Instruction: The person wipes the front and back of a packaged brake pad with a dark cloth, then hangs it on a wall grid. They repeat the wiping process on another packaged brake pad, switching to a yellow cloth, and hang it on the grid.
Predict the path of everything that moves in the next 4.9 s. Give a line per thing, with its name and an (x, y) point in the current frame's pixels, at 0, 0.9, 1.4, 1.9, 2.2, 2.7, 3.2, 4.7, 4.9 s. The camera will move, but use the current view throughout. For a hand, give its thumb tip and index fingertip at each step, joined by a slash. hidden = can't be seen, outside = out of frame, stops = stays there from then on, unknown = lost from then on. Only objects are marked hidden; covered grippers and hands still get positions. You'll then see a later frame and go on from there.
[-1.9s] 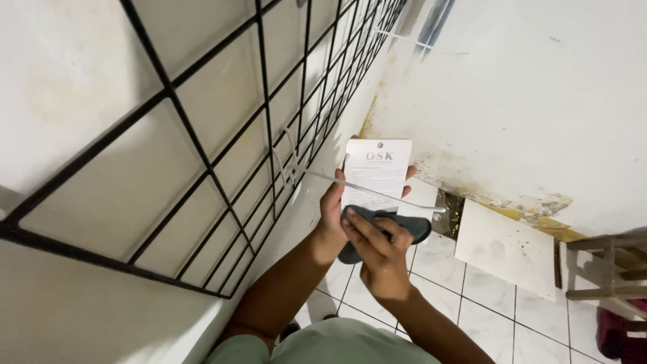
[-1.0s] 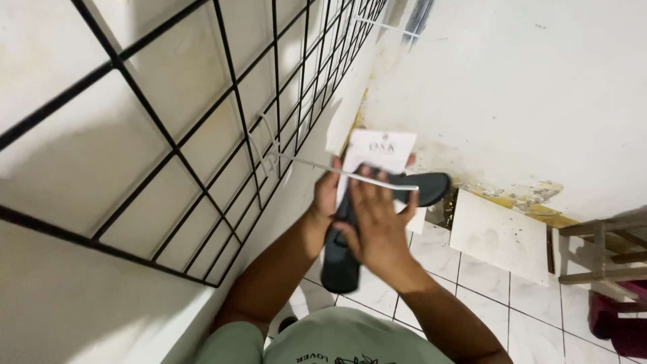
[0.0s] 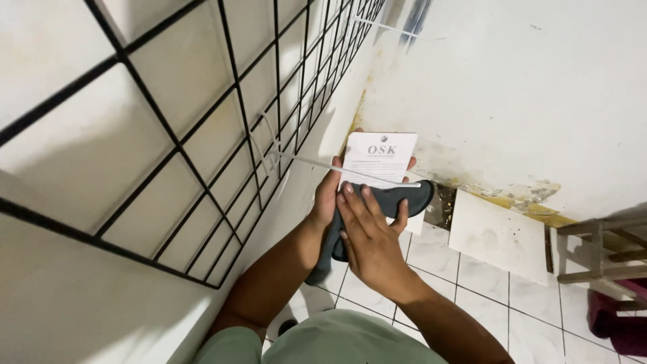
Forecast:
blue and white OSK brake pad package: (377, 173) (371, 175) (367, 171) (362, 163) (368, 163) (360, 154) (355, 156) (352, 160) (361, 168)
dark gray cloth: (362, 214) (364, 219) (362, 215) (362, 204) (367, 190) (374, 203) (373, 211) (362, 221) (374, 218)
left hand: (339, 158)/(363, 146) (325, 153)/(367, 159) (324, 153)/(359, 140) (322, 145)/(353, 144) (331, 144)/(360, 145) (330, 133)/(365, 125) (322, 136)/(358, 127) (317, 141)/(356, 131) (327, 153)/(362, 147)
right hand: (342, 228)/(339, 195) (356, 219)/(354, 188) (360, 213)/(358, 182) (353, 205)/(345, 177) (363, 172)/(357, 142) (363, 206)/(345, 187) (368, 212)/(350, 191) (382, 193)/(374, 180) (398, 178)/(389, 163)

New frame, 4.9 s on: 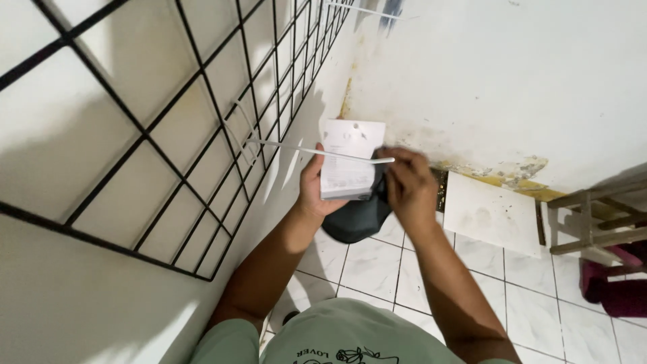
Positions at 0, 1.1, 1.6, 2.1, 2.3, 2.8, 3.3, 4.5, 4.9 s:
blue and white OSK brake pad package: (351, 160) (354, 162) (359, 166) (358, 168) stops
dark gray cloth: (366, 209) (393, 209) (366, 198) (365, 197) (363, 198) (364, 198) (370, 195) (366, 198) (366, 200)
left hand: (315, 147)/(351, 138) (321, 137)/(358, 127) (325, 146)/(356, 138) (327, 148)/(356, 135) (327, 150)/(356, 137) (324, 155)/(351, 143) (321, 152)/(349, 133) (331, 158)/(356, 144) (324, 152)/(354, 139)
right hand: (388, 168)/(378, 154) (425, 165)/(433, 163) (375, 164)/(368, 148) (377, 157)/(360, 145) (368, 161)/(352, 150) (371, 162)/(355, 149) (389, 154)/(371, 144) (358, 149)/(342, 141) (357, 154)/(340, 148)

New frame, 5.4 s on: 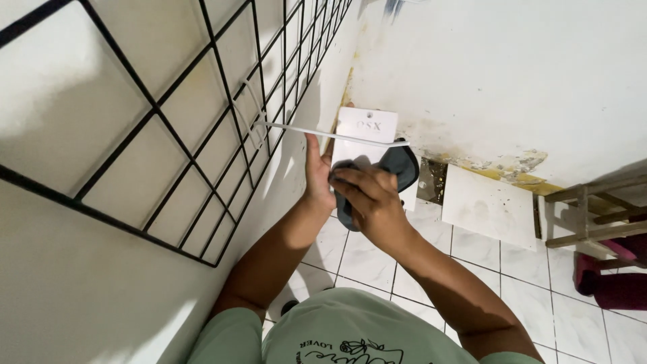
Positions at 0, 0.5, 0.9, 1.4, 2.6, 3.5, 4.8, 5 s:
blue and white OSK brake pad package: (362, 148) (356, 145) (359, 145) (359, 145) (351, 146) (365, 160) (355, 152) (366, 163)
dark gray cloth: (370, 184) (365, 188) (367, 192) (367, 194) (370, 203) (413, 171) (387, 213) (370, 222)
left hand: (301, 135)/(341, 123) (300, 127)/(340, 116) (302, 132)/(341, 123) (298, 127)/(341, 115) (307, 123)/(342, 107) (333, 142)/(359, 119) (319, 140)/(337, 110) (329, 152)/(347, 123)
right hand: (343, 187)/(328, 183) (341, 191)/(326, 185) (348, 184)/(331, 183) (346, 189)/(331, 186) (358, 193)/(343, 191) (418, 137)/(396, 138) (422, 190)/(418, 178) (390, 193)/(398, 166)

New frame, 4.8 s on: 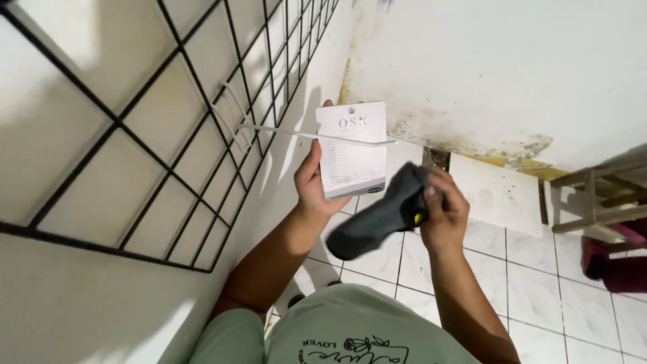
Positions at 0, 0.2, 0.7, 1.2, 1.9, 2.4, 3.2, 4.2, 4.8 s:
blue and white OSK brake pad package: (353, 150) (364, 162) (381, 147) (358, 144) (354, 138) (361, 142) (390, 125) (383, 130) (374, 124)
dark gray cloth: (386, 212) (369, 221) (394, 201) (373, 194) (376, 186) (378, 192) (391, 181) (392, 187) (383, 194)
left hand: (315, 138)/(334, 107) (326, 151)/(345, 120) (377, 189)/(358, 126) (317, 151)/(362, 116) (310, 139)/(360, 112) (317, 136)/(371, 118) (342, 122)/(399, 117) (333, 125)/(393, 120) (332, 116)/(382, 101)
right hand: (422, 188)/(419, 176) (389, 192)/(398, 164) (394, 187)/(408, 173) (372, 199)/(362, 185) (358, 194)/(345, 180) (350, 189)/(335, 180) (373, 176)/(362, 172) (376, 176)/(365, 174) (398, 165)/(388, 163)

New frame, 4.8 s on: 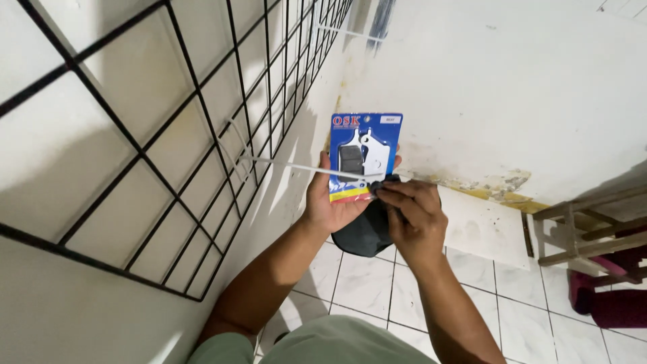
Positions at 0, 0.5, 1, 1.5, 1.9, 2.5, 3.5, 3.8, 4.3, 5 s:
blue and white OSK brake pad package: (363, 157) (363, 156) (371, 159) (353, 159) (358, 166) (341, 155) (346, 159) (345, 162) (360, 173) (358, 173)
dark gray cloth: (372, 222) (371, 223) (372, 220) (363, 232) (378, 221) (357, 229) (355, 228) (359, 230) (384, 214) (381, 219)
left hand: (323, 149)/(369, 135) (320, 145)/(368, 132) (333, 157)/(387, 146) (315, 150)/(361, 135) (317, 168)/(353, 155) (306, 156)/(343, 140) (313, 154)/(352, 144) (311, 157)/(351, 147) (331, 168)/(364, 162) (321, 166)/(352, 160)
right hand: (386, 195)/(376, 193) (381, 198)/(371, 194) (359, 210)/(350, 198) (380, 199)/(373, 191) (391, 178)/(388, 170) (374, 190)/(372, 179) (376, 185)/(377, 169) (372, 187)/(373, 170) (387, 168)/(383, 152) (389, 158)/(377, 154)

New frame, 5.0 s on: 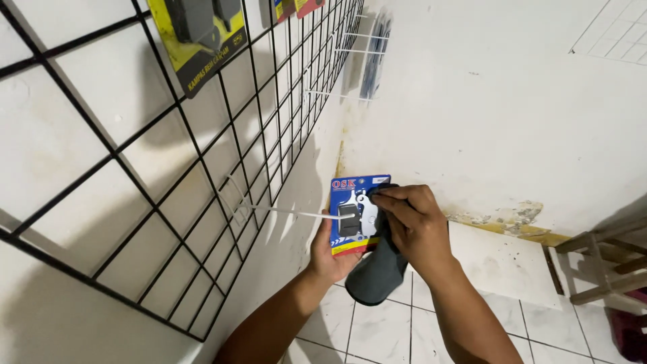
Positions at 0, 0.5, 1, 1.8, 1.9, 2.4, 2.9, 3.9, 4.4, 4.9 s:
blue and white OSK brake pad package: (359, 214) (371, 220) (364, 226) (369, 226) (366, 226) (369, 221) (369, 225) (372, 218) (376, 218) (365, 209)
dark gray cloth: (382, 258) (387, 255) (394, 245) (396, 252) (390, 253) (392, 249) (385, 248) (385, 233) (399, 237) (379, 217)
left hand: (323, 209)/(352, 202) (337, 216)/(365, 202) (331, 224)/(361, 211) (338, 222)/(374, 214) (337, 223)/(372, 213) (337, 220)/(371, 212) (342, 222)/(375, 212) (341, 218)/(372, 205) (334, 212)/(375, 216) (313, 195)/(366, 198)
right hand: (385, 200)/(372, 198) (390, 200)/(376, 195) (398, 214)/(390, 195) (387, 220)/(377, 204) (385, 216)/(375, 200) (372, 217)/(361, 201) (379, 201)/(365, 200) (364, 213)/(353, 208) (358, 224)/(356, 224) (337, 252)/(338, 252)

